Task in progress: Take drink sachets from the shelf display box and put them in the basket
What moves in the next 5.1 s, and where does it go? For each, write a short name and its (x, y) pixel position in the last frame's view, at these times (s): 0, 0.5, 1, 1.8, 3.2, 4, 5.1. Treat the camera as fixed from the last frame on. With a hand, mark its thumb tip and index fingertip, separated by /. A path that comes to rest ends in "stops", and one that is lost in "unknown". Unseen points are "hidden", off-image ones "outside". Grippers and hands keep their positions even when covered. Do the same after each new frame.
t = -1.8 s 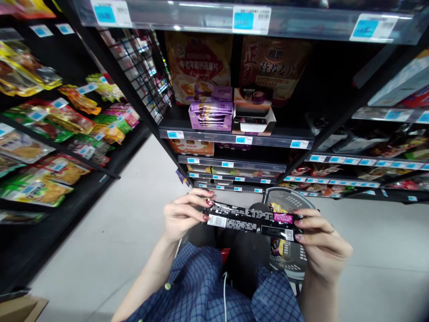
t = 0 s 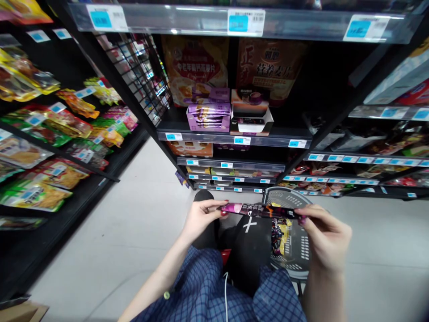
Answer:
black and purple drink sachet: (259, 211) (262, 215) (255, 208) (246, 206) (263, 205) (253, 206) (244, 207)
left hand: (227, 214)/(228, 202) (255, 247)/(250, 256) (253, 242)/(245, 255) (249, 228)/(242, 242) (240, 223)/(237, 209) (254, 253)/(251, 251) (253, 240)/(247, 247)
right hand: (296, 215)/(297, 211) (269, 178)/(271, 184) (259, 172)/(262, 177) (245, 180)/(247, 185) (293, 196)/(285, 198) (264, 171)/(259, 169) (248, 180)/(245, 177)

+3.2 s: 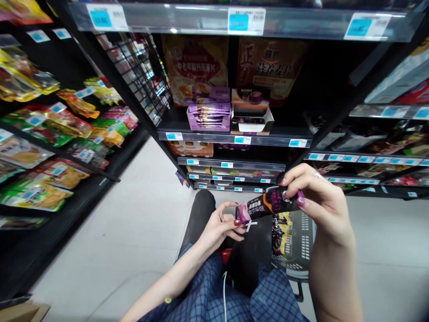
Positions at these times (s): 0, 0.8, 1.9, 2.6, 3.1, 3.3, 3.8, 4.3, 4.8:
black and purple drink sachet: (264, 205) (254, 206) (245, 206) (258, 210) (244, 217) (256, 207) (296, 228) hidden hidden
left hand: (241, 223)/(238, 208) (255, 252)/(252, 250) (254, 240)/(248, 246) (257, 244)/(256, 248) (243, 254)/(254, 258) (254, 251)/(262, 256) (261, 263)/(262, 257) (250, 201)/(254, 202) (256, 121)/(253, 116)
right hand: (295, 196)/(286, 197) (265, 170)/(260, 168) (249, 179)/(246, 177) (270, 178)/(266, 168) (249, 225)/(240, 209) (249, 216)/(253, 208) (285, 242)/(282, 246) (282, 226)/(280, 228) (254, 225)/(258, 215)

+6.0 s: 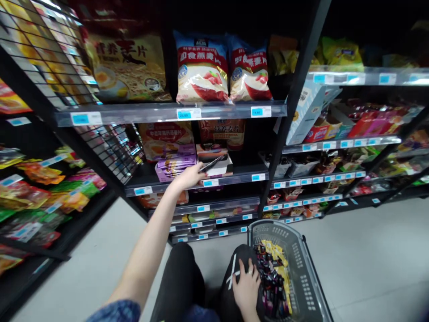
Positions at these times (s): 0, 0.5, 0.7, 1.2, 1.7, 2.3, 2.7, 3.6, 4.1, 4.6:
black and purple drink sachet: (210, 165) (227, 251) (222, 259) (210, 276) (202, 279) (203, 285) (208, 282) (203, 315) (205, 316) (216, 303)
left hand: (208, 175)/(207, 172) (225, 267)/(227, 258) (226, 290)/(230, 278) (212, 316)/(220, 307) (182, 291)/(185, 278) (174, 274)/(181, 280) (180, 274)/(185, 278) (171, 305)/(168, 304) (174, 301)/(170, 303) (182, 293)/(180, 285)
right hand: (237, 273)/(239, 259) (230, 237)/(226, 238) (218, 241)/(222, 245) (210, 247)/(216, 259) (222, 272)/(223, 273) (227, 294)/(229, 287) (232, 293)/(234, 287) outside outside (249, 310)/(248, 305)

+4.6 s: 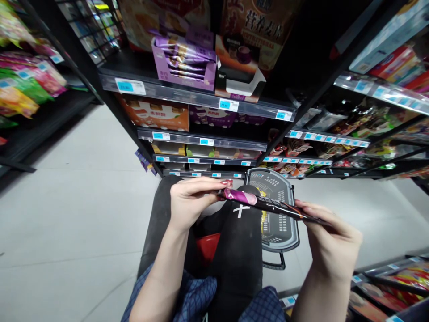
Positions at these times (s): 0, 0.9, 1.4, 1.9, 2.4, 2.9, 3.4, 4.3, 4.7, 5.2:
black and purple drink sachet: (269, 206) (266, 191) (271, 196) (274, 201) (266, 201) (284, 206) (275, 205) (287, 198) (287, 207) (287, 205)
left hand: (226, 193)/(224, 185) (230, 188)/(216, 164) (235, 198)/(233, 176) (229, 186)/(230, 186) (227, 179)/(222, 191) (254, 241)/(243, 234) (261, 247)/(245, 239) (282, 247)/(286, 236) (273, 260)/(285, 256) (272, 256)/(279, 251)
right hand: (301, 216)/(307, 212) (296, 205)/(303, 189) (309, 210)/(312, 197) (311, 211)/(309, 217) (302, 210)/(301, 216) (307, 174)/(309, 185) (281, 166)/(284, 176) (313, 159)/(306, 155) (299, 166)/(298, 175) (304, 165)/(301, 172)

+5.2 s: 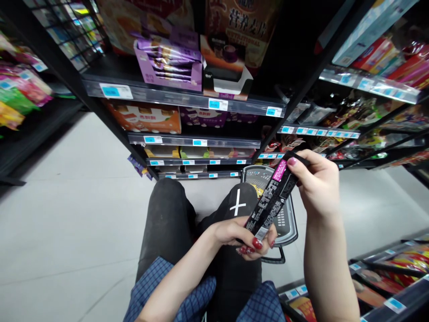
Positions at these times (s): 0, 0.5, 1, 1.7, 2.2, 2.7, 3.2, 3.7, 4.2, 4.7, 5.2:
black and purple drink sachet: (274, 198) (272, 181) (273, 189) (287, 193) (284, 189) (254, 187) (256, 190) (251, 193) (252, 191) (257, 193) (256, 198)
left hand: (262, 248)/(269, 243) (266, 214)/(253, 207) (277, 236)/(273, 230) (276, 233)/(266, 228) (268, 219)/(262, 217) (222, 177)/(222, 174) (223, 184)/(215, 160) (231, 186)/(228, 179) (231, 189)/(227, 176) (230, 197)/(222, 183) (229, 197)/(221, 193)
right hand: (287, 158)/(286, 165) (297, 157)/(288, 150) (289, 158)/(284, 155) (334, 151)/(290, 144) (322, 152)/(295, 143) (284, 194)/(283, 193) (289, 200)/(308, 189) (288, 199)/(285, 194) (283, 201)/(284, 193) (284, 210)/(292, 200) (283, 213)/(289, 212)

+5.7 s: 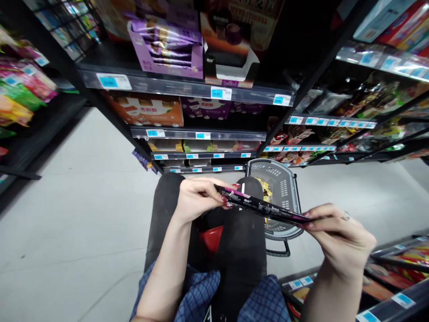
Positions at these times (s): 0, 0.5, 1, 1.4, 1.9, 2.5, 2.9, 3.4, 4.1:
black and purple drink sachet: (263, 207) (260, 197) (257, 202) (259, 204) (264, 203) (264, 200) (272, 201) (260, 194) (262, 192)
left hand: (231, 200)/(220, 205) (238, 189)/(220, 193) (243, 201)/(234, 178) (244, 210)/(245, 198) (246, 206)/(245, 195) (256, 199)/(253, 194) (254, 193)/(250, 191) (248, 197)/(241, 187) (242, 185)/(236, 181)
right hand: (302, 222)/(306, 229) (291, 212)/(286, 212) (281, 211)/(276, 209) (281, 211)/(272, 214) (284, 211)/(274, 215) (271, 204)/(273, 206) (279, 214)/(270, 216) (300, 194)/(296, 182) (283, 198)/(283, 197)

